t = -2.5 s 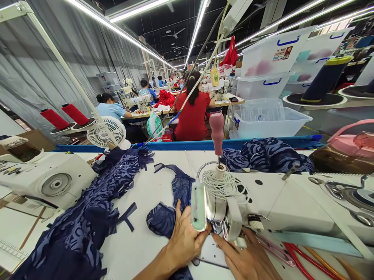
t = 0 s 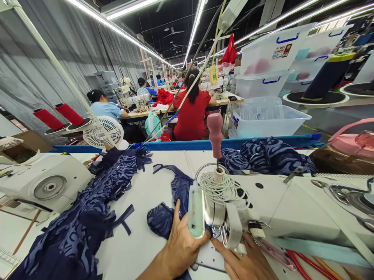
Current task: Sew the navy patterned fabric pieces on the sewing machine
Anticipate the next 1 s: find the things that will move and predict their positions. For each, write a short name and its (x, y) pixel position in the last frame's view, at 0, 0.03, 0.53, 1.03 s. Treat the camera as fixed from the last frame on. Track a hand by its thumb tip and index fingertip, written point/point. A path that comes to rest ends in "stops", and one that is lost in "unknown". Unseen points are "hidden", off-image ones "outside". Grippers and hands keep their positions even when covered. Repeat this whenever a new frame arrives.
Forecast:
right hand: (230, 253)/(211, 238) (230, 253)/(212, 239) (226, 249)/(213, 240) (227, 246)/(210, 232)

